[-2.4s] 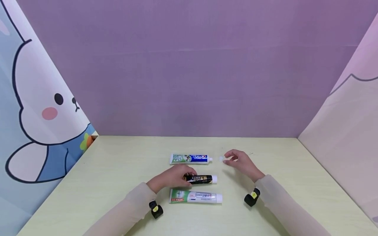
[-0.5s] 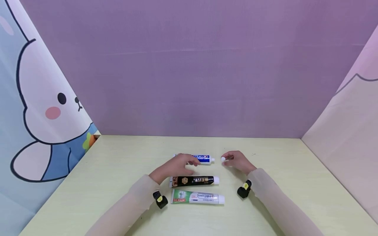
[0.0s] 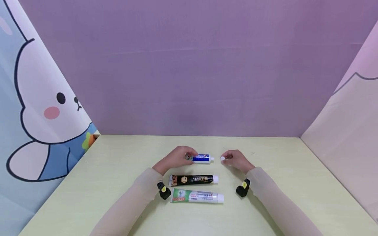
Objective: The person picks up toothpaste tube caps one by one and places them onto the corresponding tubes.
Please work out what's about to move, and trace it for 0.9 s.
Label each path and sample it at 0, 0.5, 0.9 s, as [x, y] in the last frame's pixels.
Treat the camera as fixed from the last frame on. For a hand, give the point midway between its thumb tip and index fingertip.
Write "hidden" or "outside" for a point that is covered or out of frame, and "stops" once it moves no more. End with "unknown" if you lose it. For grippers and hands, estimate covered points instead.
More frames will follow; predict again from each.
right hand: [221, 161] [222, 165] [221, 169]

